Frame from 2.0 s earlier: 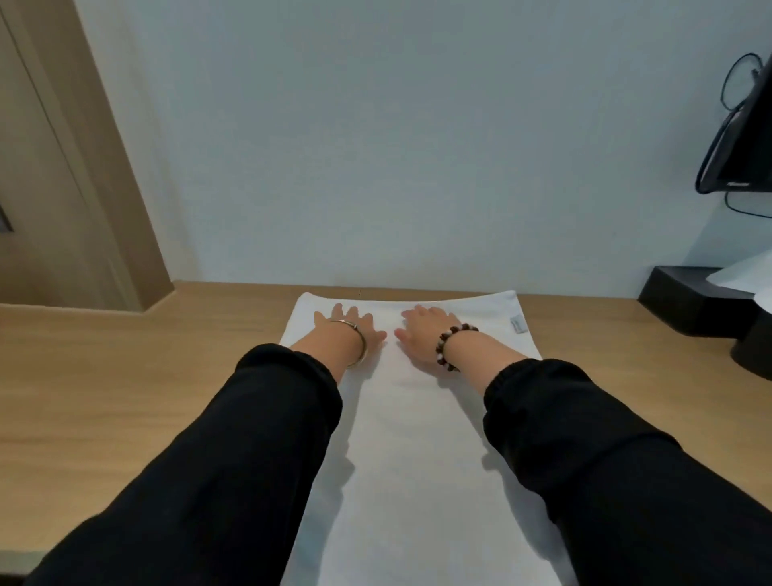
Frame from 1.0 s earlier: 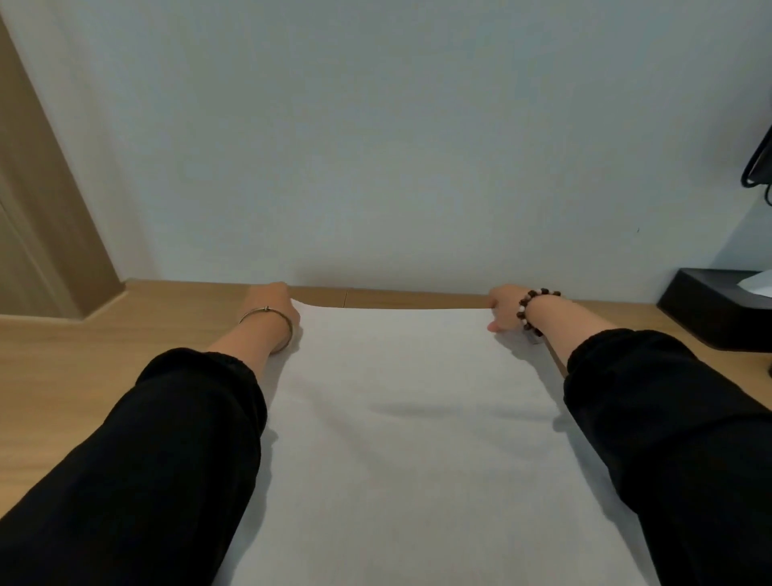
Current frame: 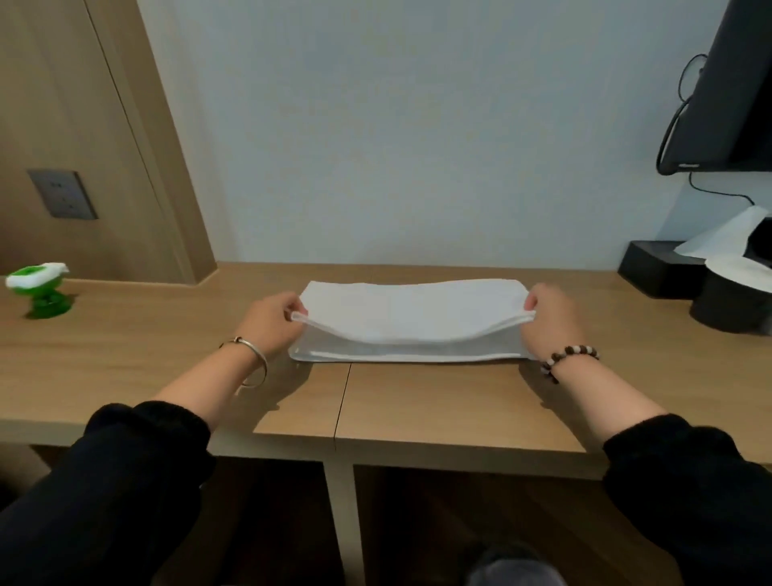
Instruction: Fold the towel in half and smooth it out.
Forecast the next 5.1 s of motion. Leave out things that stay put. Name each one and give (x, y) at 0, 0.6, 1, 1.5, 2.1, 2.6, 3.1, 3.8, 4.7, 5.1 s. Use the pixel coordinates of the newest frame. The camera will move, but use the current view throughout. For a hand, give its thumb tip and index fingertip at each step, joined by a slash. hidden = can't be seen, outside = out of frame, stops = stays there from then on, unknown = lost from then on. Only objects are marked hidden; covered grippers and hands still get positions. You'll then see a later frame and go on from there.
white towel: (413, 314) (412, 327) (415, 322) (416, 327) (417, 327) (417, 327) (416, 328) (413, 326) (360, 324) (357, 323)
left hand: (297, 320)/(305, 318) (347, 350)/(345, 344) (349, 346)/(349, 346) (336, 357)/(345, 359) (342, 357)/(345, 357) (343, 354)/(343, 356) (342, 350)/(344, 355) (337, 350)/(343, 359) (431, 369)/(415, 369) (432, 363)/(418, 366)
right hand: (539, 319)/(526, 310) (454, 342)/(444, 326) (437, 335)/(435, 343) (437, 357)/(432, 361) (536, 349)/(517, 355) (527, 362)/(518, 359) (539, 362)/(535, 359) (537, 340)/(535, 349) (497, 326)/(469, 306) (481, 318)/(469, 320)

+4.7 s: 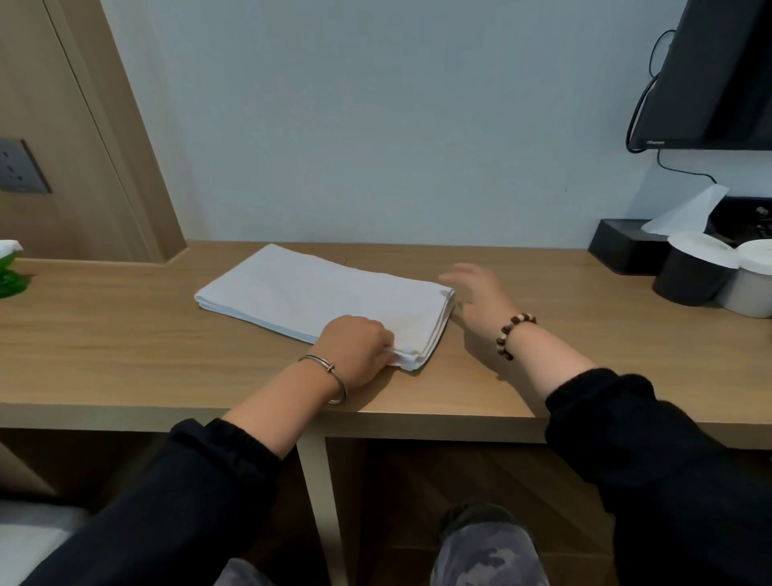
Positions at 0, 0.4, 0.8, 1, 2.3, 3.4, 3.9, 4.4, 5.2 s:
white towel: (332, 300) (330, 299) (338, 300) (343, 300) (373, 326) (406, 323) stops
left hand: (402, 343)/(388, 344) (403, 338)/(390, 341) (404, 348)/(403, 353) (409, 361)/(394, 362) (379, 322)/(374, 299) (340, 327)/(330, 304) (279, 334)/(285, 318) (268, 320)/(275, 325) (321, 303)/(323, 290)
right hand: (469, 301)/(441, 282) (453, 294)/(442, 297) (462, 301)/(456, 307) (466, 309)/(461, 311) (416, 309)/(425, 290) (379, 306)/(387, 287) (391, 307)/(382, 289) (390, 308)/(382, 291) (389, 304)/(412, 284)

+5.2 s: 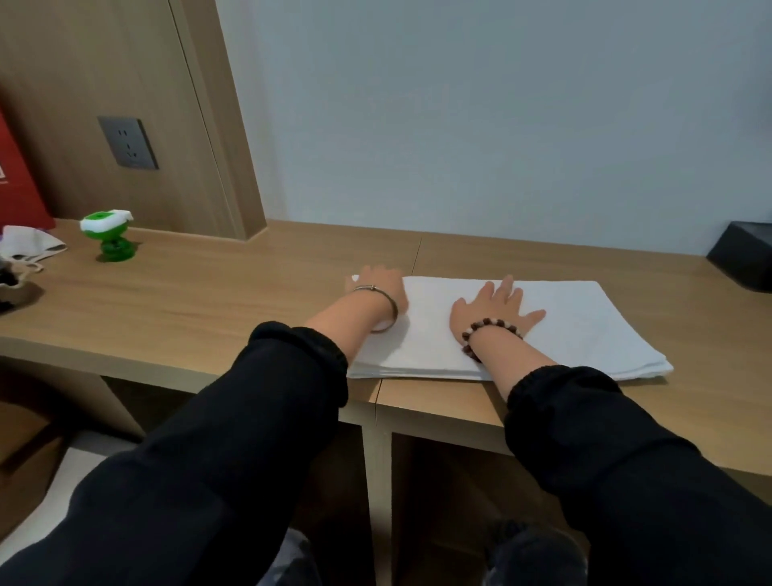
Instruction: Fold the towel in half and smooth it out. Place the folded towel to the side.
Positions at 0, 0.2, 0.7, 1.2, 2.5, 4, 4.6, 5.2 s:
white towel: (489, 326) (476, 330) (476, 330) (476, 330) (124, 284) hidden hidden hidden
left hand: (394, 292)/(396, 279) (430, 326)/(419, 300) (397, 324)/(385, 298) (423, 300)/(419, 283) (2, 327)/outside unknown
right hand: (465, 300)/(491, 281) (462, 309)/(476, 289) (564, 329)/(573, 307) (489, 306)/(472, 277) (203, 244)/(204, 241) unknown

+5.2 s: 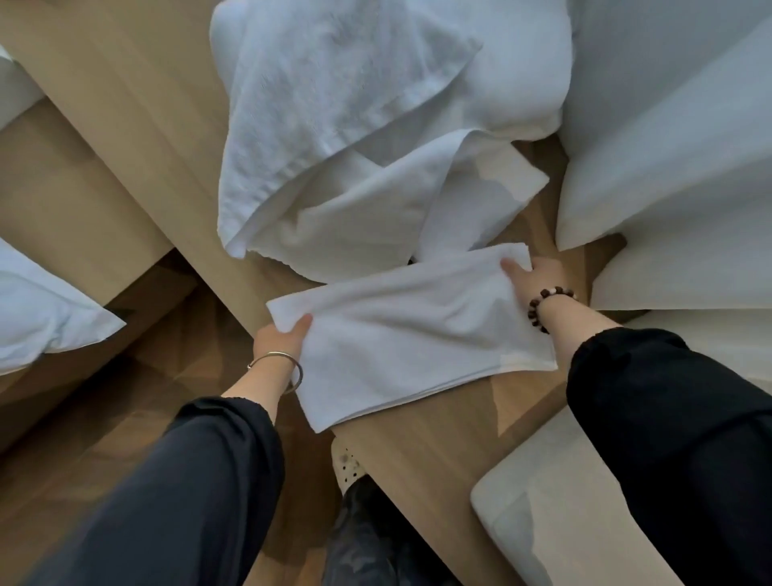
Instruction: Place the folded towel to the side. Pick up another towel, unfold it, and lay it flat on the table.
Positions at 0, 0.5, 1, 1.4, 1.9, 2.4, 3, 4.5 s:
white towel: (413, 332) (448, 351) (448, 351) (448, 351) (448, 354) (447, 354) (447, 356) (453, 345)
left hand: (310, 312)/(301, 328) (384, 356)/(375, 310) (417, 378)/(414, 334) (404, 432)/(404, 424) (405, 439)/(402, 436) (406, 428)/(404, 429) (391, 456)/(399, 455) (413, 357)/(403, 305)
right hand: (503, 254)/(507, 271) (514, 297)/(535, 265) (517, 339)/(537, 306) (486, 427)/(485, 405) (481, 400)/(482, 389) (497, 393)/(489, 390) (509, 400)/(499, 399) (478, 326)/(491, 281)

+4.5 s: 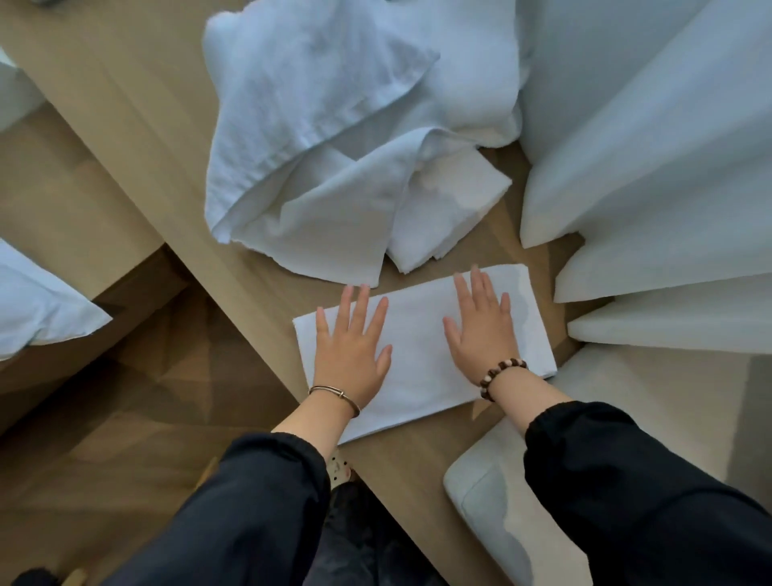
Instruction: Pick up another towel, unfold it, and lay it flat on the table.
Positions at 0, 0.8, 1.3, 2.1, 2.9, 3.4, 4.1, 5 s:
white towel: (308, 85) (308, 85) outside hidden hidden hidden hidden hidden
left hand: (387, 341)/(378, 293) (317, 92)/outside outside unknown
right hand: (448, 313)/(460, 272) (365, 74)/(430, 28) outside unknown

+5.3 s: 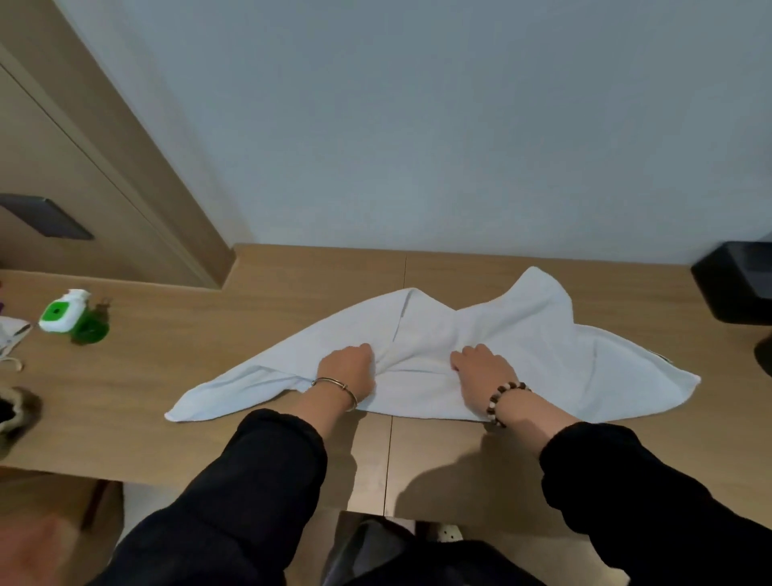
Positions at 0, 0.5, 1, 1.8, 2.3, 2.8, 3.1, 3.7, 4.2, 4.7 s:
white towel: (434, 356) (416, 357) (411, 362) (377, 170) (406, 341) (391, 358) (395, 359) (418, 340) (447, 357) (447, 357)
left hand: (363, 368)/(363, 363) (323, 281)/(313, 251) (336, 368)/(345, 362) (266, 72)/(244, 79) (365, 332)/(364, 323) (432, 365)/(425, 319) (437, 385)/(421, 321) (450, 384)/(453, 343) (472, 402)/(469, 353) (413, 386)/(423, 349)
right hand: (469, 374)/(455, 367) (464, 338)/(455, 323) (433, 362)/(414, 355) (621, 95)/(584, 80) (460, 329)/(468, 322) (498, 340)/(496, 340) (496, 331)/(512, 319) (541, 354)/(537, 362) (546, 396)/(550, 376) (469, 375)/(488, 341)

